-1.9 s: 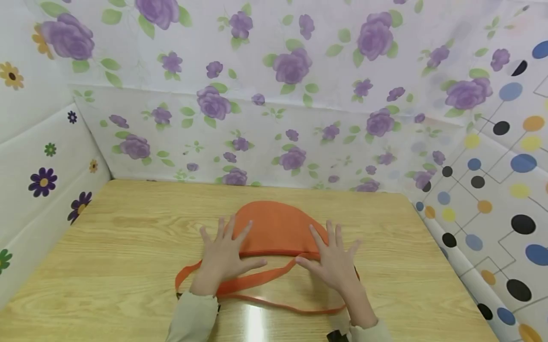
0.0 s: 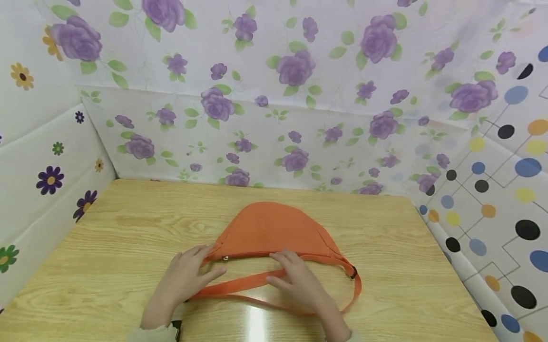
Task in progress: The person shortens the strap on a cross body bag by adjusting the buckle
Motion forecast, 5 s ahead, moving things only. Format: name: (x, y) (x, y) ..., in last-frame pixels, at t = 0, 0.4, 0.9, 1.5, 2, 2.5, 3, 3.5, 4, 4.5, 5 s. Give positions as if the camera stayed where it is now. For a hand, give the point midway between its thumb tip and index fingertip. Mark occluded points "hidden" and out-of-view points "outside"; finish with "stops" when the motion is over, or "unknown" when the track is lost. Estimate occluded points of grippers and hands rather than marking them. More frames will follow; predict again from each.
left hand: (221, 253) (219, 261) (207, 286) (191, 294) (203, 284) (212, 279) (221, 270) (231, 268) (236, 268) stops
right hand: (265, 263) (255, 269) (246, 281) (247, 285) (247, 282) (245, 280) (242, 272) (241, 276) (245, 270) stops

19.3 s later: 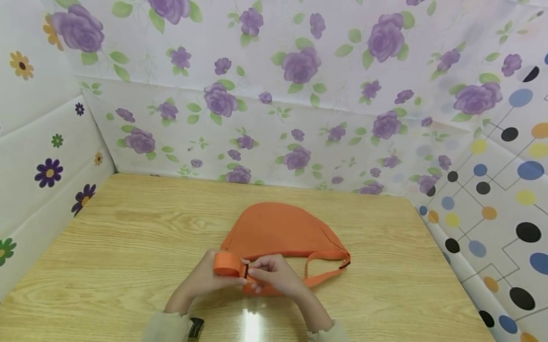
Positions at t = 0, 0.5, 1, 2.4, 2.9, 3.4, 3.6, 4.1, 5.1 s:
right hand: (246, 271) (247, 271) (254, 271) (259, 270) (257, 268) (251, 268) (249, 269) (250, 271) (254, 270)

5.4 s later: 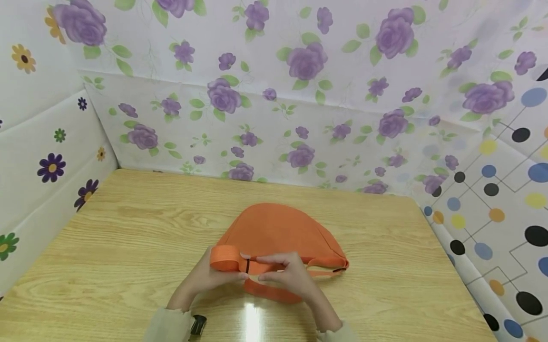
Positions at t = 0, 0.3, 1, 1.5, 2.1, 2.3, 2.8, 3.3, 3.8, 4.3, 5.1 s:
right hand: (254, 267) (254, 264) (250, 262) (256, 266) (264, 265) (264, 263) (262, 262) (258, 260) (255, 259) (257, 261) (265, 264)

